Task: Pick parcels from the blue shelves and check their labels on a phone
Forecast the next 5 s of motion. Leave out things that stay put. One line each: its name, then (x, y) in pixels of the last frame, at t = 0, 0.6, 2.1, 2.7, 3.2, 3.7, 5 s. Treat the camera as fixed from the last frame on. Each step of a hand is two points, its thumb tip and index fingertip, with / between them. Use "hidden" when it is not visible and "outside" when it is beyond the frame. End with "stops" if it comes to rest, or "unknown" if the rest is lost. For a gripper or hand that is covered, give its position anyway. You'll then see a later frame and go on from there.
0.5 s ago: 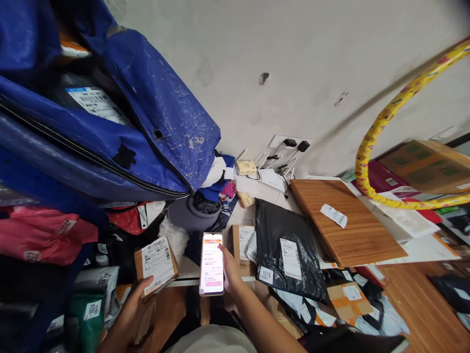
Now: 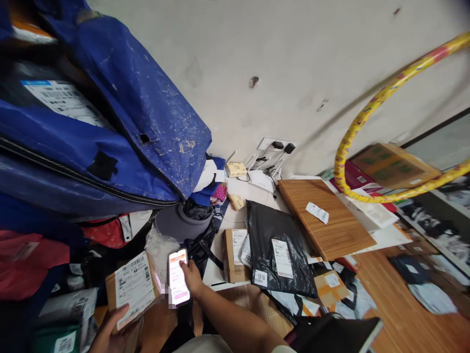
smartphone: (178, 277) (174, 269) (174, 269) (174, 269) (174, 269) (174, 269) hidden
small cardboard box with white label: (134, 288) (207, 252) (203, 245) (213, 237) (239, 252) (262, 252) (275, 266)
black plastic mailer: (279, 250) (279, 250) (279, 250) (279, 250) (278, 248) (265, 251) (308, 218)
left hand: (131, 309)/(129, 296) (204, 258)/(191, 242) (200, 253)/(194, 245) (211, 245)/(206, 237) (235, 253)/(221, 244) (258, 262)/(262, 248) (310, 218)/(313, 216)
right hand: (178, 259)/(181, 266) (249, 260)/(249, 253) (263, 262)/(257, 261) (262, 260)/(255, 259) (268, 269)/(265, 259) (296, 267)/(301, 267) unknown

